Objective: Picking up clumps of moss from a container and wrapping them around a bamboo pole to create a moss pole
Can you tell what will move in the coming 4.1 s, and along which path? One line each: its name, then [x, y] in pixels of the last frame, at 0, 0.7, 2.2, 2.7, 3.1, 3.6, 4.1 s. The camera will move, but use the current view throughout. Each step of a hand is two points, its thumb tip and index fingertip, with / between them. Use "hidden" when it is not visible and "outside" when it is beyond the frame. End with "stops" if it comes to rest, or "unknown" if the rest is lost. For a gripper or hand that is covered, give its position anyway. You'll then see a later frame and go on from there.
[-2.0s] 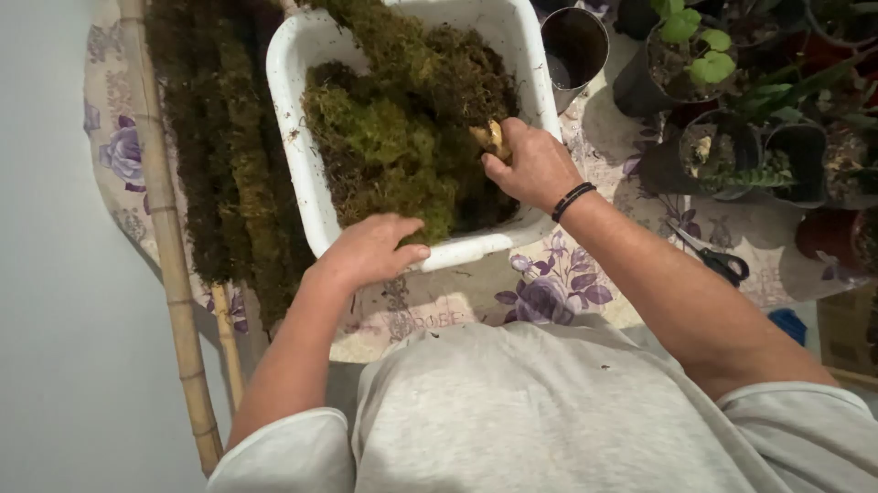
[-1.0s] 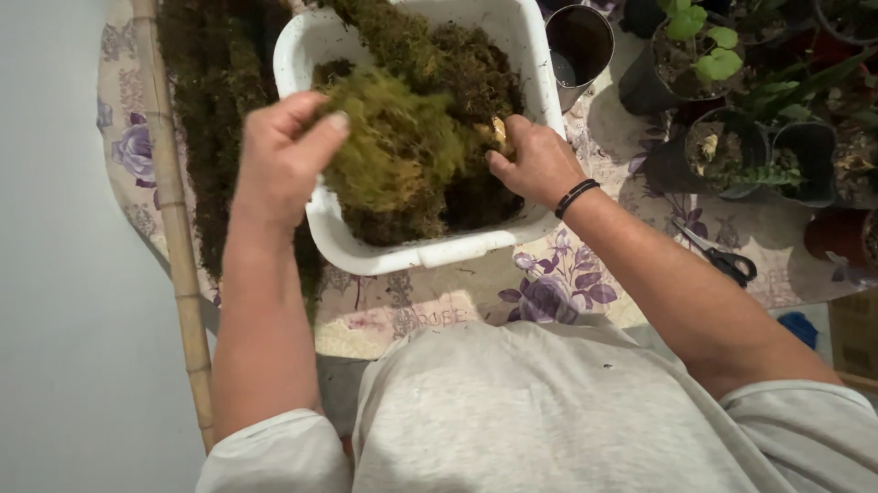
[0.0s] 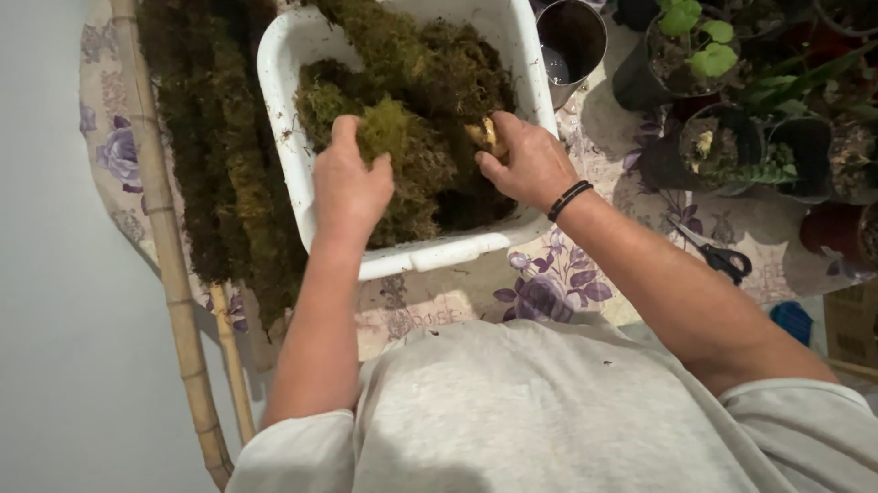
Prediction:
large green moss clump: [398, 157] [449, 157] [477, 157] [472, 159] [468, 163] stops
left hand: [390, 163]/[367, 129] [439, 133]/[427, 128] [463, 140]/[453, 132] [461, 130]/[449, 129] [460, 142]/[441, 129] [475, 109]/[438, 98] [473, 102]/[422, 93]
right hand: [479, 159]/[494, 123] [487, 155]/[494, 126] [507, 130]/[510, 96] [472, 155]/[486, 108] [486, 141]/[496, 100] [482, 139]/[478, 116] [469, 161]/[474, 104]

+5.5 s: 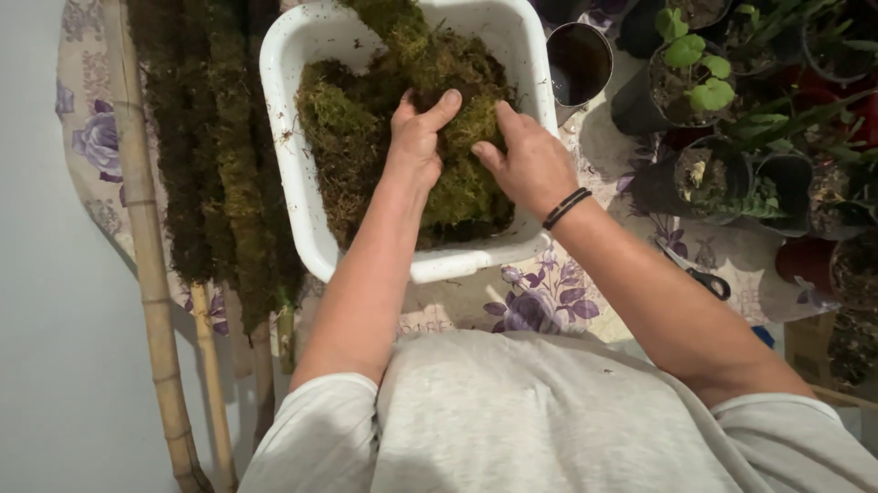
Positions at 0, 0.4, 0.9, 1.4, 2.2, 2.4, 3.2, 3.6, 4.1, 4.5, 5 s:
moss-wrapped bamboo pole: [491, 145] [498, 143] [497, 148] [486, 146] [484, 147] [481, 148] [488, 145] [496, 141] [509, 142] stops
large green moss clump: [466, 167] [476, 162] [478, 167] [469, 165] [467, 171] [463, 169] [472, 171] [472, 158] [486, 145] [483, 150] [484, 158]
left hand: [456, 92]/[437, 79] [495, 124]/[458, 106] [495, 138]/[481, 91] [472, 133]/[448, 119] [476, 107]/[481, 107] [475, 107]/[482, 109] [481, 95]/[485, 106] [501, 140]/[452, 109] [489, 153]/[474, 135] [478, 147]/[447, 124] [471, 159]/[445, 133]
right hand: [475, 145]/[500, 101] [479, 141]/[490, 106] [494, 139]/[490, 138] [469, 156]/[499, 114] [479, 146]/[492, 125] [497, 161]/[484, 139] [485, 171]/[514, 128] [488, 159]/[504, 149] [499, 139]/[514, 118] [504, 134]/[511, 134] [506, 134]/[514, 142]

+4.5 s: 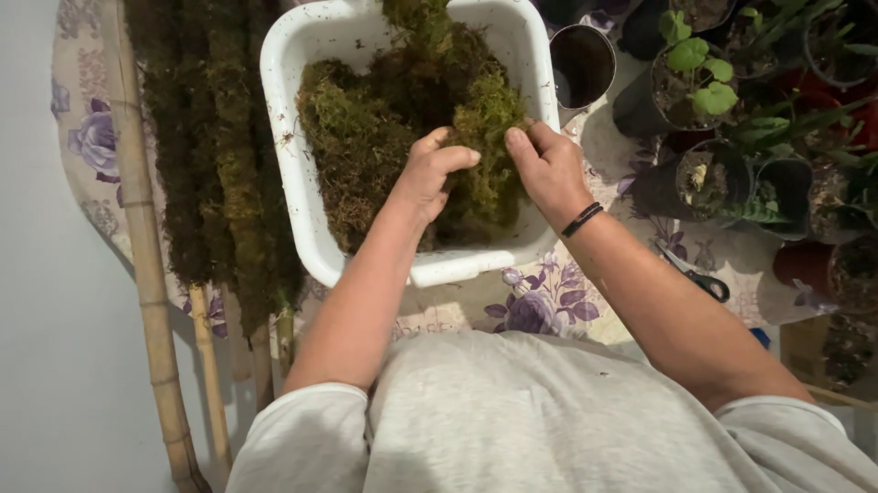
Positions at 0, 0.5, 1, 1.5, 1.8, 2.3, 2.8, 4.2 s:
left hand: [483, 152]/[451, 127] [476, 163]/[448, 136] [495, 102]/[434, 98] [478, 117]/[467, 93] [518, 149]/[470, 102] [492, 163]/[475, 127] [452, 147]/[431, 132] [480, 83]/[430, 86]
right hand: [509, 138]/[515, 138] [510, 138]/[519, 146] [503, 141]/[533, 159] [491, 146]/[509, 101] [493, 135]/[503, 102] [500, 134]/[505, 110] [499, 140]/[505, 101] [509, 143]/[517, 95]

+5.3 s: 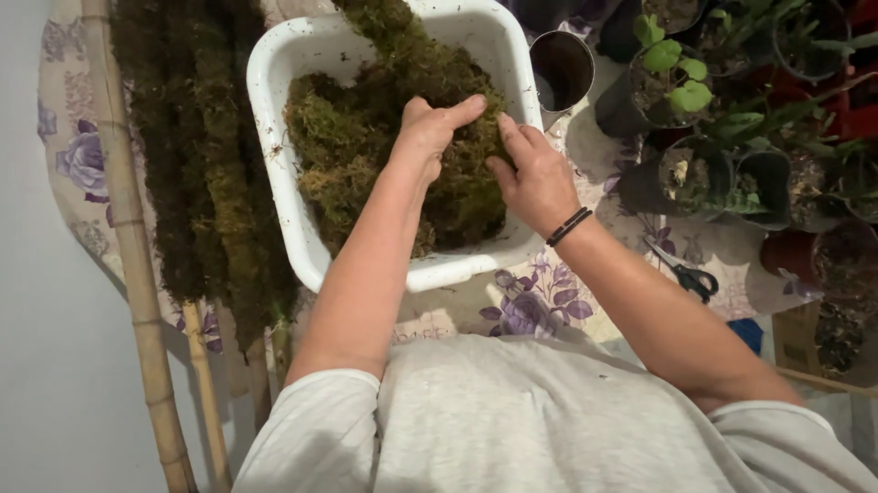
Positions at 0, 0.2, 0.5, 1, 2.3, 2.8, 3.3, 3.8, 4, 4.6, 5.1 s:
large green moss clump: [473, 141] [469, 138] [466, 139] [465, 143] [479, 145] [469, 140] [459, 145] [466, 138] [477, 131] [468, 123] [468, 133]
loose green moss piece: hidden hidden hidden [469, 207] [456, 207] [467, 93] [462, 90] [490, 53] [463, 39] [489, 76] [489, 76]
left hand: [484, 100]/[421, 103] [449, 95]/[426, 115] [463, 95]/[405, 101] [442, 158]/[431, 118] [461, 125]/[432, 120] [463, 123]/[457, 133] [463, 128]/[461, 127] [463, 122]/[460, 119] [468, 120]/[448, 112] [471, 124]/[462, 120] [472, 135]/[460, 130]
right hand: [493, 159]/[500, 116] [493, 159]/[495, 116] [490, 168]/[490, 123] [486, 156]/[493, 117] [463, 221]/[463, 203] [534, 81]/[519, 27] [480, 126]/[459, 112] [545, 18]/outside [550, 4]/[560, 0] [468, 157]/[473, 115] [477, 146]/[503, 111]

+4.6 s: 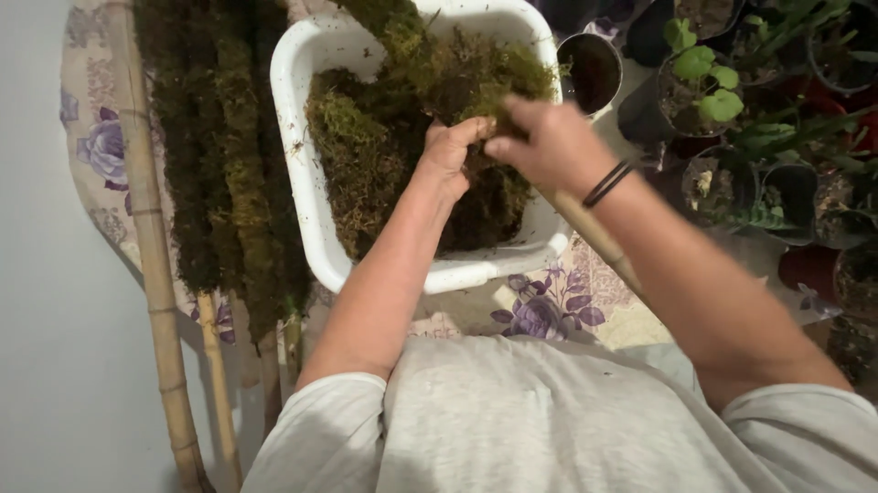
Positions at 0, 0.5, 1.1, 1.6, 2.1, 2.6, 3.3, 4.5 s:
moss-wrapped bamboo pole: [513, 148] [507, 162] [490, 176] [489, 174] [493, 166] stops
large green moss clump: [491, 126] [492, 138] [483, 151] [479, 152] [471, 142] [484, 147] [481, 150] [478, 138]
left hand: [495, 127]/[484, 122] [496, 140]/[483, 134] [493, 123]/[477, 109] [472, 111]/[474, 126] [464, 128]/[434, 123] [492, 96]/[463, 111] [471, 114]/[464, 105] [481, 104]/[482, 121]
right hand: [491, 162]/[498, 120] [502, 152]/[530, 117] [499, 180]/[502, 213] [480, 202]/[507, 160] [489, 180]/[493, 142] [500, 176]/[502, 122] [512, 166]/[497, 146] [495, 195]/[509, 202]

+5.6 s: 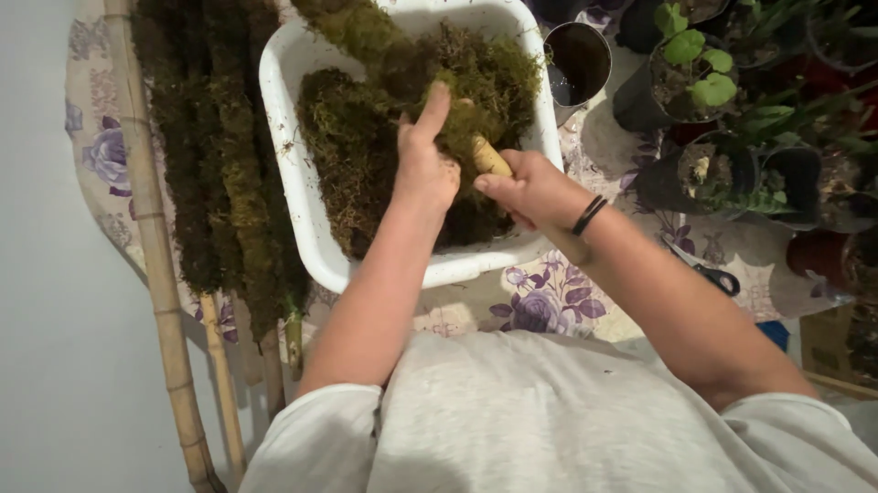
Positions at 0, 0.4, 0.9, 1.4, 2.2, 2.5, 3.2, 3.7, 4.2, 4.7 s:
moss-wrapped bamboo pole: [486, 157] [479, 169] [475, 166] [485, 163] [485, 166] [486, 167] [483, 166] [475, 169] stops
large green moss clump: [462, 131] [455, 147] [454, 147] [460, 143] [459, 143] [460, 145] [466, 148] [458, 156] [459, 165] [451, 155]
small dark moss clump: hidden hidden [348, 137] [360, 151] [346, 146] [399, 137] [446, 121] [446, 131] [451, 138] [443, 131]
left hand: [444, 86]/[449, 94] [441, 111]/[449, 92] [434, 98]/[463, 109] [380, 173]/[369, 161] [364, 156]/[338, 141] [406, 164]/[398, 140] [456, 139]/[437, 116] [455, 97]/[413, 114] [454, 105]/[464, 101] [443, 86]/[452, 123]
right hand: [476, 183]/[492, 187] [482, 190]/[486, 212] [468, 177]/[470, 122] [472, 173]/[475, 123] [474, 171]/[477, 118] [474, 173]/[478, 121] [476, 174]/[467, 117] [474, 175]/[467, 127] [480, 171]/[463, 143] [468, 174]/[453, 130]

